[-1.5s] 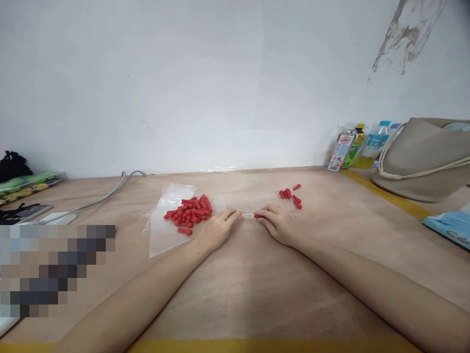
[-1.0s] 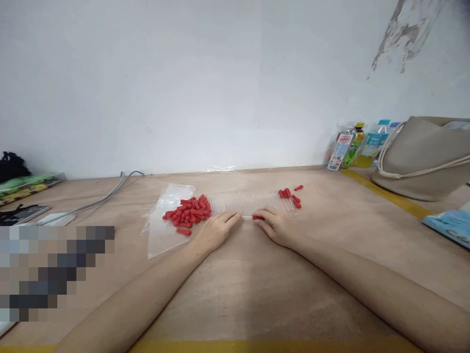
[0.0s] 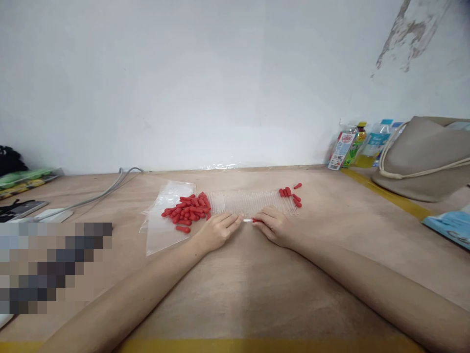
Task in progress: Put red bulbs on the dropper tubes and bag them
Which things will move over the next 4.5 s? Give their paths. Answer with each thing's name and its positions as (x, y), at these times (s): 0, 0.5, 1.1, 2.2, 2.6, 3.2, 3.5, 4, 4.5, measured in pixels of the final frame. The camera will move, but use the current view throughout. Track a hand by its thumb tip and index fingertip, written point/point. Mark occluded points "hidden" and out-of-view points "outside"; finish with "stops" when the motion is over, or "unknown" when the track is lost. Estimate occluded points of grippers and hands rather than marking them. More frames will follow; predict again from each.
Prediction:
red rubber bulb: (258, 220) (258, 216) (258, 216) (255, 222) (257, 220) (257, 221) (255, 216) (291, 175) (288, 191)
clear dropper tube: (244, 220) (244, 217) (243, 217) (243, 222) (242, 220) (243, 220) (242, 217) (294, 194) (294, 204)
left hand: (235, 225)/(245, 219) (231, 222)/(245, 216) (235, 219)/(244, 213) (242, 223)/(246, 223) (241, 224)/(246, 220) (241, 224)/(247, 220) (241, 223)/(246, 218) (239, 221)/(240, 206) (240, 222)/(241, 216)
right hand: (256, 223)/(252, 222) (257, 217)/(252, 218) (256, 219)/(252, 219) (252, 225)/(249, 225) (255, 225)/(253, 217) (256, 224)/(254, 222) (255, 220)/(250, 217) (286, 175)/(286, 175) (299, 186)/(295, 183)

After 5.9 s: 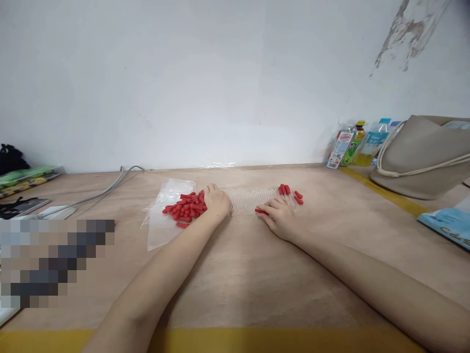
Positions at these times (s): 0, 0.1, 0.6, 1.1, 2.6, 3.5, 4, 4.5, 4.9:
red rubber bulb: (261, 211) (261, 212) (260, 211) (258, 213) (260, 215) (259, 214) (295, 175) (286, 188) (287, 188)
clear dropper tube: hidden hidden (242, 208) (244, 211) (245, 216) (246, 216) (289, 191) (290, 201) (292, 202)
left hand: (223, 196)/(222, 198) (225, 197)/(223, 198) (227, 215)/(239, 209) (229, 217)/(242, 211) (239, 219)/(241, 217) (243, 222)/(244, 220) (240, 217)/(240, 209) (239, 216)/(240, 214) (239, 216)/(237, 215)
right hand: (260, 214)/(257, 210) (260, 214)/(257, 211) (260, 214)/(256, 212) (257, 217)/(252, 215) (257, 219)/(254, 217) (255, 218)/(250, 215) (291, 170)/(291, 165) (284, 184)/(287, 184) (294, 194)/(302, 198)

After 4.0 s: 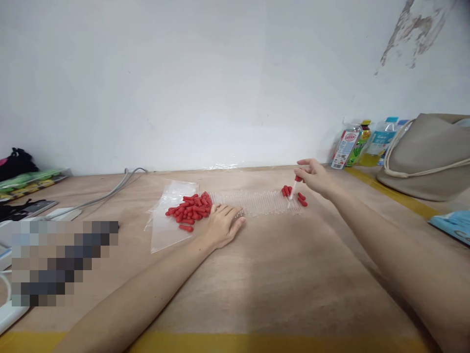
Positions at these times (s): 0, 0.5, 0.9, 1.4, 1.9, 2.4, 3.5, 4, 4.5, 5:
red rubber bulb: (299, 176) (290, 189) stops
clear dropper tube: (293, 192) (295, 202) stops
red rubber bulb: (302, 196) (302, 196) (302, 198) (267, 202) (265, 214) (264, 216) (263, 216) (263, 221) stops
left hand: (243, 218)/(244, 210) (242, 218)/(244, 216) (242, 217)/(240, 216) (232, 206)/(230, 203) (234, 197)/(226, 197) (230, 195)/(224, 196) (241, 223)/(251, 217) (238, 223)/(253, 220) (242, 224)/(253, 220) (247, 227)/(249, 224)
right hand: (294, 170)/(294, 166) (288, 185)/(291, 184) (298, 195)/(307, 199) (270, 202)/(272, 202) (261, 218)/(259, 212) (260, 218)/(260, 218) (262, 220)/(254, 218) (261, 223)/(255, 223) stops

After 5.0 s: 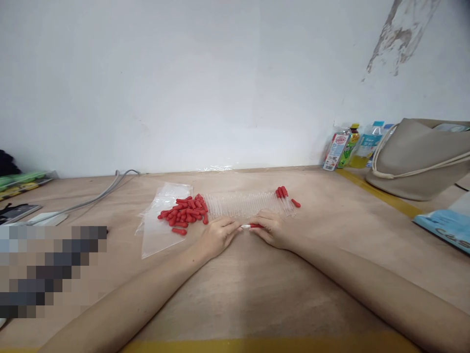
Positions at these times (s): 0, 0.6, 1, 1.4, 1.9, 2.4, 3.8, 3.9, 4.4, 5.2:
red rubber bulb: (256, 226) (260, 208) (295, 181) (286, 192) (290, 194) stops
clear dropper tube: (242, 227) (246, 216) (291, 199) (290, 204) (293, 207) stops
red rubber bulb: (296, 203) (296, 203) (296, 203) (296, 203) (296, 203) (300, 202) (257, 221) stops
clear dropper tube: hidden hidden hidden hidden hidden hidden hidden hidden (235, 197) (242, 220)
left hand: (241, 230)/(243, 226) (239, 227)/(243, 214) (238, 224)/(242, 215) (238, 224)/(243, 220) (238, 224)/(242, 223) (238, 224)/(241, 225) (233, 201)/(225, 201) (232, 201)/(224, 200) (233, 202)/(232, 202) (233, 223)/(242, 220)
right hand: (253, 227)/(249, 226) (255, 212)/(256, 203) (290, 178)/(292, 176) (285, 188)/(288, 189) (292, 203)/(291, 201) (299, 202)/(295, 199) (262, 225)/(254, 223) (262, 225)/(254, 223) (258, 221)/(253, 219) (256, 222)/(250, 222)

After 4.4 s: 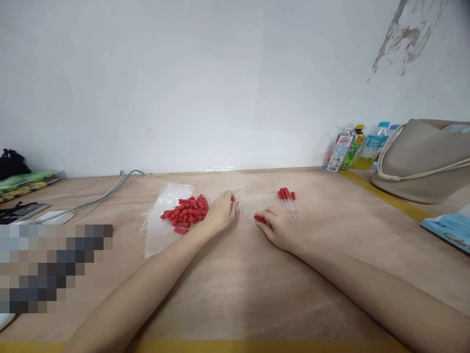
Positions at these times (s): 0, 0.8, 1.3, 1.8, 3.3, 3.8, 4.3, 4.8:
red rubber bulb: (260, 219) (258, 221) (259, 225) (259, 226) (258, 226) (258, 223) (258, 223) (296, 177)
clear dropper tube: (237, 198) (244, 221) (245, 224) (245, 225) (244, 227) (243, 226) (243, 226) (294, 196)
left hand: (236, 203)/(234, 203) (235, 224)/(244, 220) (233, 226)/(246, 224) (236, 227)/(246, 224) (238, 229)/(249, 225) (240, 228)/(247, 224) (240, 228)/(247, 224) (240, 226)/(245, 216)
right hand: (260, 223)/(256, 220) (258, 223)/(252, 223) (258, 226)/(253, 227) (257, 228)/(255, 229) (252, 230)/(251, 229) (255, 228)/(252, 224) (254, 228)/(252, 225) (290, 175)/(291, 175)

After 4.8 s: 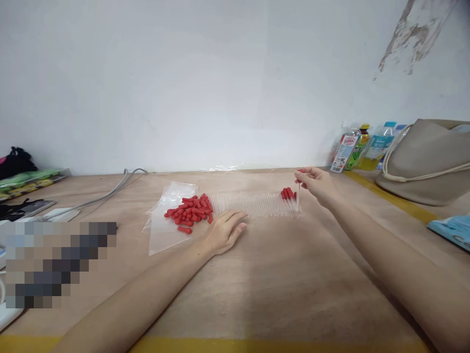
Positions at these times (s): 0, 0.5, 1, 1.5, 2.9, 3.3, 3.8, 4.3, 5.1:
red rubber bulb: (300, 176) (294, 193) (298, 196) (295, 194) stops
clear dropper tube: (298, 196) (299, 206) stops
clear dropper tube: hidden hidden hidden hidden (260, 207) (263, 206) (262, 213) (258, 218) (256, 221)
red rubber bulb: hidden hidden hidden hidden hidden hidden (222, 201) (235, 222) (240, 217)
left hand: (243, 225)/(248, 216) (244, 226)/(250, 222) (245, 226)/(250, 224) (245, 226)/(249, 226) (216, 206)/(215, 202) (211, 205)/(204, 203) (229, 209)/(223, 200) (244, 223)/(242, 223) (244, 220)/(244, 217)
right hand: (293, 175)/(294, 175) (292, 188)/(296, 191) (293, 194)/(299, 194) (295, 185)/(296, 186) (268, 213)/(265, 210) (271, 215)/(266, 209) (270, 216)/(266, 216) (266, 221)/(259, 218) (262, 226)/(257, 224)

